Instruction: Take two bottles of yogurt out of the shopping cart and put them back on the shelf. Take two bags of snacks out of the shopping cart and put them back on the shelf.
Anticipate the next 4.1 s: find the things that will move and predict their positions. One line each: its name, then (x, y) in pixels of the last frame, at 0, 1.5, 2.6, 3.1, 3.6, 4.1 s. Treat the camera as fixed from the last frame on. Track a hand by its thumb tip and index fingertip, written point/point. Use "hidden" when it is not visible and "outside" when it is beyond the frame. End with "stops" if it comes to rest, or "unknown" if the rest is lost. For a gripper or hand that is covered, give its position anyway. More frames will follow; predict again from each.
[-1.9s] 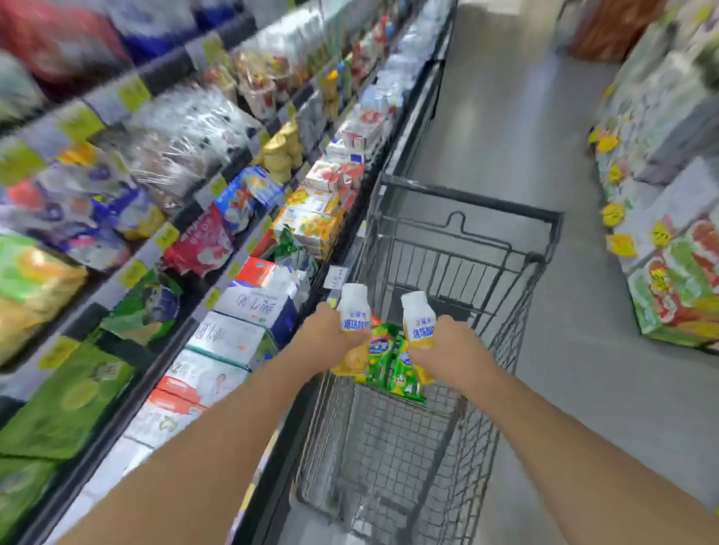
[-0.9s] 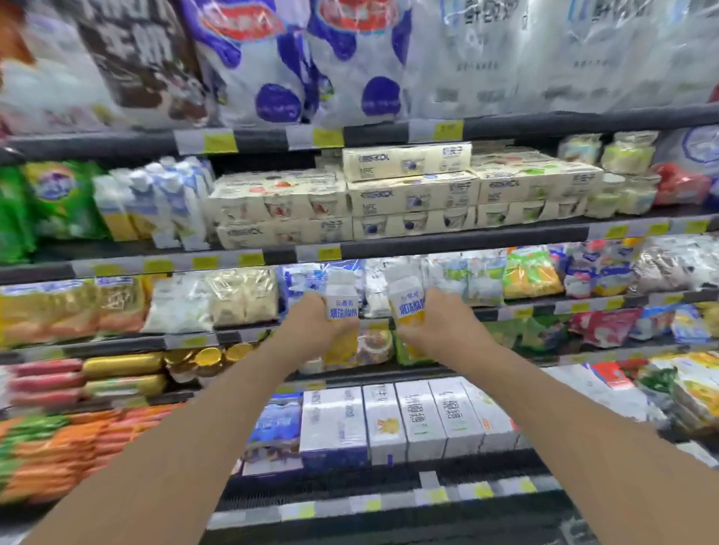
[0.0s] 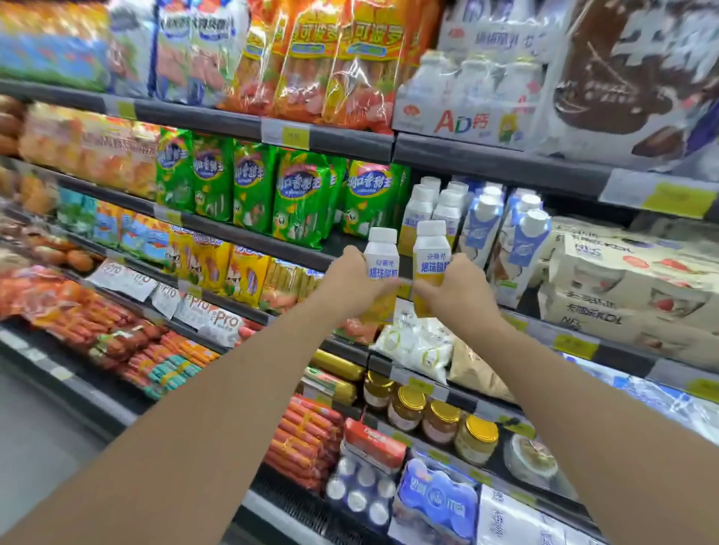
white and yellow yogurt bottle: (381, 273) (406, 228) (404, 227) (404, 227) (404, 227) hidden
white and yellow yogurt bottle: (431, 266) (434, 240) (435, 239) (433, 240) (433, 240) hidden
left hand: (398, 278)/(368, 266) (412, 247)/(398, 220) (408, 244)/(399, 219) (408, 275)/(396, 272) (630, 435)/(627, 397) outside
right hand: (413, 278)/(439, 272) (419, 245)/(452, 250) (417, 247)/(447, 262) (457, 269)/(479, 291) (707, 499)/outside unknown

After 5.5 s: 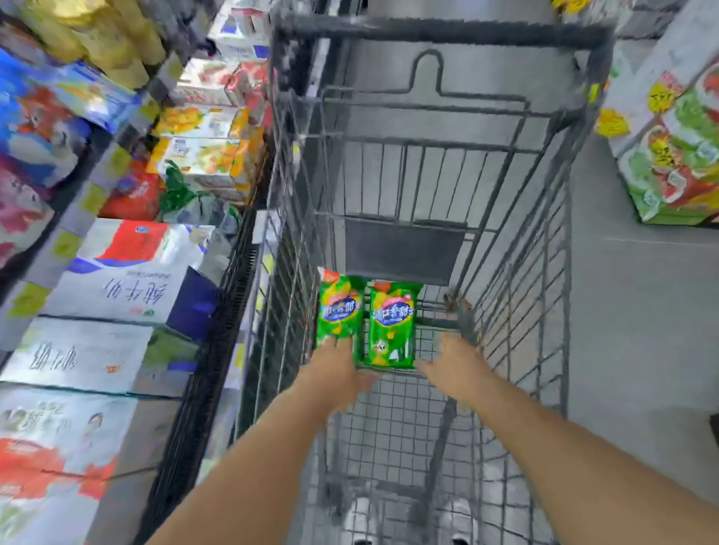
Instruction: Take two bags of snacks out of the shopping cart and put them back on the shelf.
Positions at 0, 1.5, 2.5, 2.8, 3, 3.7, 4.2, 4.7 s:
green snack bag: (340, 314) (367, 344) hidden hidden hidden hidden hidden hidden
green snack bag: (392, 323) (409, 362) (237, 134) hidden hidden hidden hidden hidden
left hand: (374, 372)/(343, 345) (373, 364)/(359, 356) unknown
right hand: (421, 359)/(438, 368) (399, 382)/(415, 370) unknown

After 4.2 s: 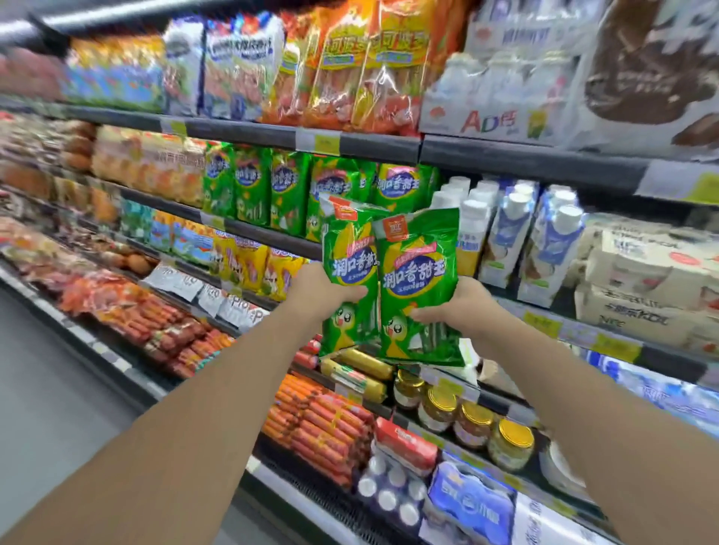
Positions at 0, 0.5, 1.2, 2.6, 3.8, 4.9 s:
green snack bag: (351, 276) (368, 220) (396, 205) hidden hidden hidden
green snack bag: (419, 287) (417, 252) (409, 263) (385, 213) (379, 214) (379, 214)
left hand: (372, 290)/(346, 290) (376, 224)/(364, 217) (392, 205)/(375, 174) (359, 243)/(360, 194) (419, 263)/(413, 239) (438, 261)/(425, 243)
right hand: (403, 315)/(419, 297) (405, 278)/(412, 262) (392, 283)/(406, 269) (365, 222)/(386, 213) (458, 277)/(480, 286) (461, 267)/(472, 282)

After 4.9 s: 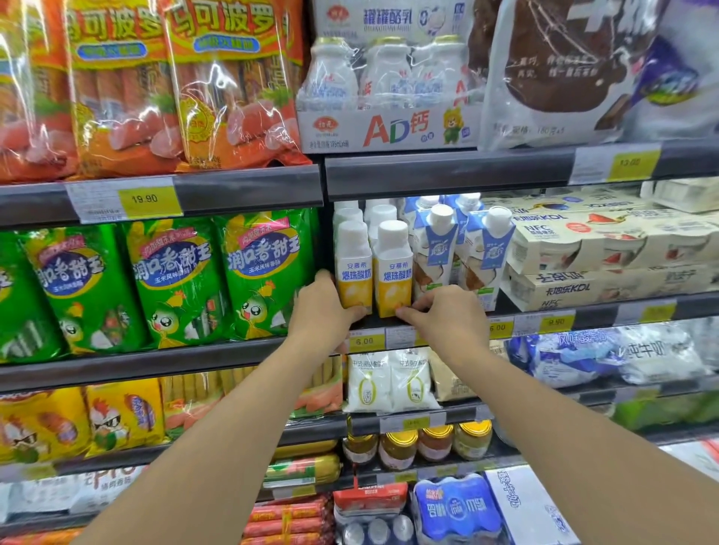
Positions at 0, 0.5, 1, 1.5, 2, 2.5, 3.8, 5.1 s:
left hand: (369, 306)/(342, 289) (365, 314)/(341, 292) (360, 314)/(329, 287) (449, 326)/(420, 296) (458, 295)/(426, 294) (458, 295)/(425, 289) (458, 287)/(430, 300) (385, 303)/(333, 298)
right hand: (397, 303)/(412, 313) (392, 306)/(412, 314) (449, 312)/(466, 317) (461, 307)/(484, 315) (464, 302)/(481, 314) (468, 298)/(491, 310) (482, 298)/(494, 320) (401, 311)/(400, 313)

